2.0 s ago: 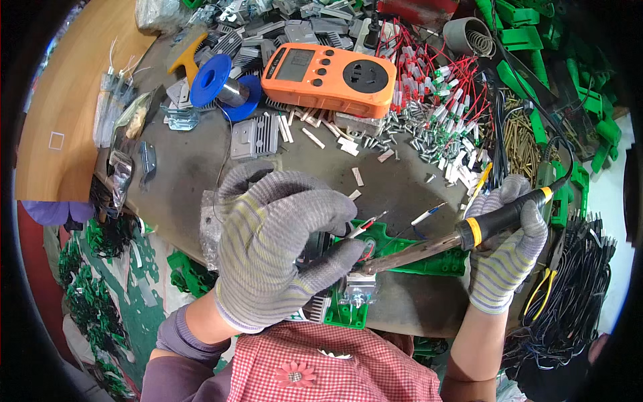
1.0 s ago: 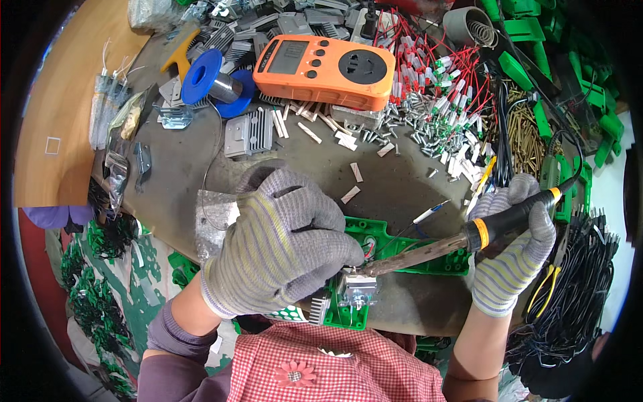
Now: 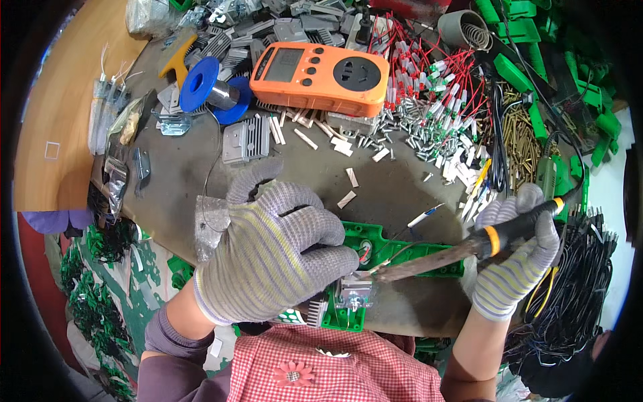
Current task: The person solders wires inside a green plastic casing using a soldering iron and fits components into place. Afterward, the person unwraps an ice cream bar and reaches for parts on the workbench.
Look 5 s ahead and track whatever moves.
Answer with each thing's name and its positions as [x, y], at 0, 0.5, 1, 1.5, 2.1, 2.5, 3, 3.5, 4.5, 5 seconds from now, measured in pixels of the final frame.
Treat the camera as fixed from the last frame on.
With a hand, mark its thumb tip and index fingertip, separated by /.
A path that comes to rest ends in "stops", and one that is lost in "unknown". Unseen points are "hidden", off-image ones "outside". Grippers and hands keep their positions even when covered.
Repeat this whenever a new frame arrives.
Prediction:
black and yellow soldering iron: [488, 241] [483, 273] [479, 272] [479, 273] [479, 272] [478, 271] [476, 269] [478, 269] [468, 257] [466, 258]
left hand: [321, 271]/[344, 266] [322, 271]/[341, 268] [318, 276]/[338, 273] [320, 279]/[337, 276] [324, 276]/[341, 272] [324, 272]/[344, 269] [287, 243]/[276, 202] [317, 264]/[326, 258] [323, 276]/[350, 260] [334, 192]/[357, 160]
right hand: [553, 218]/[523, 198] [540, 266]/[522, 243] [537, 256]/[515, 246] [539, 257]/[515, 245] [538, 255]/[516, 245] [535, 261]/[515, 238] [539, 254]/[514, 244] [530, 263]/[511, 239] [520, 239]/[500, 229] [522, 247]/[507, 228]

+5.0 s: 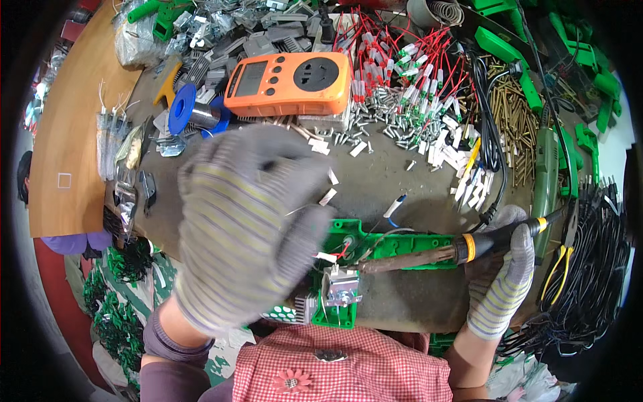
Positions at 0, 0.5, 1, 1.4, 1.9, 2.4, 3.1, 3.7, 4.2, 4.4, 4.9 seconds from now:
black and yellow soldering iron: [465, 248] [468, 250] [468, 252] [470, 252] [482, 256] [471, 255] [488, 266] [492, 265] [505, 261] [578, 170] [474, 35]
blue power cord wire with white sleeve: [393, 209] [388, 221] [358, 251] [357, 251] [357, 247] hidden hidden hidden hidden hidden hidden
left hand: [303, 194]/[319, 160] [371, 208]/[383, 202] [348, 242]/[355, 183] [344, 244]/[353, 182] [337, 248]/[373, 181] [342, 245]/[385, 185] [338, 251]/[386, 206] [338, 252]/[381, 209] [336, 246]/[373, 201] [341, 249]/[375, 203] [351, 251]/[394, 202]
right hand: [525, 230]/[508, 210] [525, 224]/[504, 218] [532, 226]/[506, 219] [532, 228]/[506, 218] [538, 233]/[514, 221] [531, 232]/[512, 218] [544, 252]/[531, 224] [546, 251]/[531, 222] [559, 238]/[538, 227] [592, 209]/[580, 178] [530, 100]/[528, 55]

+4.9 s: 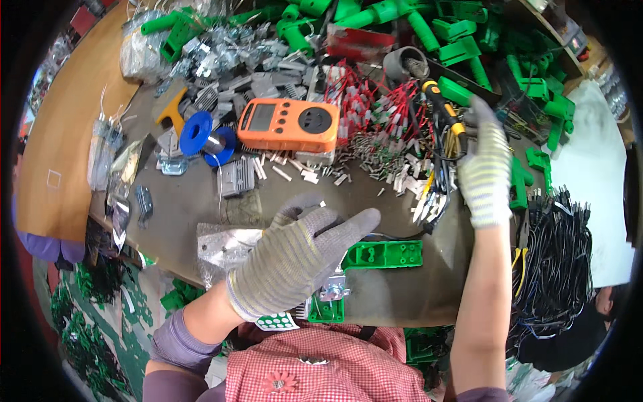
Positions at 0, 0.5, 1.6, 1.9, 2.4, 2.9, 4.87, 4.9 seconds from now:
ice cream wrapper: [121, 190] [121, 190] [121, 190] [121, 190] [121, 190] [121, 190] [141, 161] [141, 162]
red wire with white sleeve: hidden hidden [310, 266] [310, 266] [317, 265] [328, 272] hidden hidden
metal thermostat switch: [333, 287] [333, 287] [330, 287] [327, 294] [328, 284] [323, 285] [338, 276] [340, 275]
left hand: [337, 257]/[371, 215] [329, 260]/[365, 199] [321, 311]/[335, 304] [322, 311]/[334, 305] [310, 267]/[311, 253] [317, 278]/[311, 267] [127, 186]/[125, 185] [127, 185]/[125, 185]
right hand: [477, 137]/[477, 102] [359, 258]/[360, 233] [338, 266]/[340, 261] [342, 284]/[335, 272] [337, 309]/[327, 296] [332, 312]/[322, 299] [356, 288]/[354, 284] [356, 288]/[355, 284]

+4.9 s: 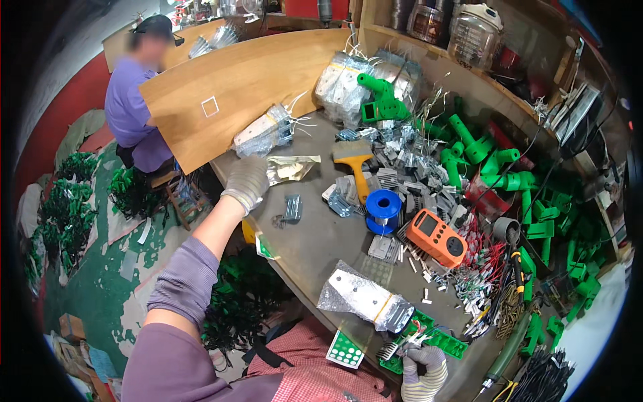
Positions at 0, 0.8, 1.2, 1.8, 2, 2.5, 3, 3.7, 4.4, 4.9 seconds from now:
ice cream bar on a stick: [288, 171] [374, 313] [403, 352] outside hidden hidden hidden outside [429, 401] outside
ice cream wrapper: [284, 169] [382, 309] [402, 347] outside [350, 401] [332, 391] [344, 390] [408, 400] [432, 395] [432, 391]
left hand: [262, 176]/[258, 173] [321, 292]/[321, 286] [356, 338]/[360, 330] [359, 401]/[373, 401] [377, 401]/[382, 396] [389, 392]/[399, 383] [385, 391]/[399, 379] [371, 398]/[373, 387] [394, 384]/[409, 380] [391, 384]/[406, 382]
right hand: [408, 359]/[412, 355] [423, 359]/[467, 323] [431, 370]/[438, 357] outside outside outside outside outside outside outside

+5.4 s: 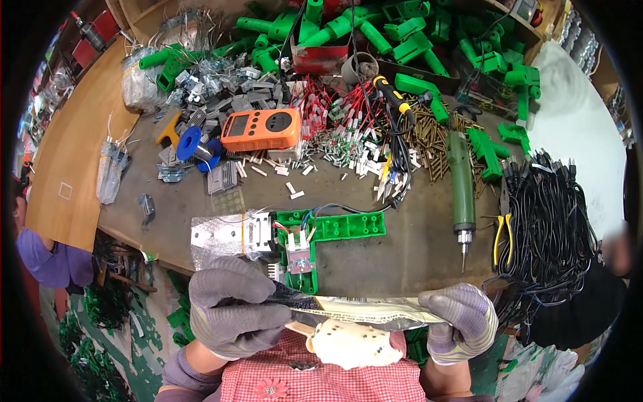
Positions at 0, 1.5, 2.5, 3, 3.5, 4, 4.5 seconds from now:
ice cream bar on a stick: [352, 345] hidden hidden hidden [290, 382] [320, 377] [347, 308]
ice cream wrapper: [352, 310] [285, 376] [305, 361] [315, 351] [330, 348] [350, 330] [407, 294]
left hand: [291, 318]/[287, 314] outside/[270, 392] [283, 400]/outside [285, 398]/[289, 393] [289, 376]/[297, 364] [297, 357]/[301, 333] [329, 312]/[325, 294]
right hand: [424, 324]/[433, 301] [451, 397]/[463, 390] [418, 381]/[441, 376] [423, 370]/[438, 361] [418, 380]/[435, 347] [424, 345]/[435, 322] [440, 293]/[448, 284]

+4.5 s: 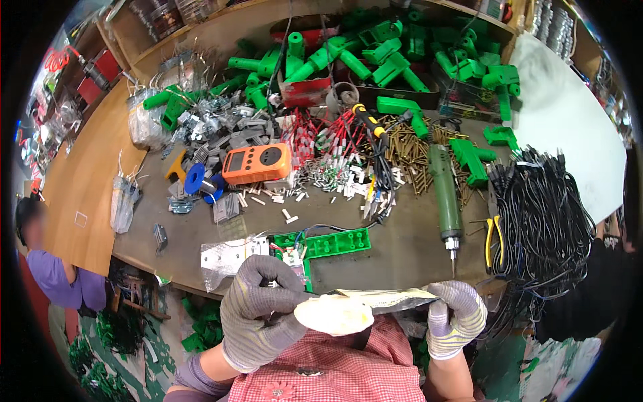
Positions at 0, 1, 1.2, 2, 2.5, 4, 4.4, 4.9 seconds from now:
ice cream bar on a stick: [334, 315] [333, 306] [334, 305] [398, 254] [412, 264] [429, 93] [416, 130] [417, 135]
ice cream wrapper: [387, 299] [488, 193] [474, 208] [475, 217] [475, 217] hidden hidden hidden
left hand: [318, 318]/[313, 302] [312, 322]/[301, 311] [312, 321]/[302, 312] [364, 315]/[360, 303] [360, 322]/[364, 303] [156, 172]/[148, 157] [165, 127]/[138, 121] [159, 118]/[130, 121]
right hand: [426, 299]/[433, 289] [510, 245]/[519, 232] [490, 253]/[510, 238] [360, 319]/[359, 304] [380, 312]/[377, 302] [417, 142]/[411, 130] [406, 152]/[403, 142] [403, 157]/[404, 144]

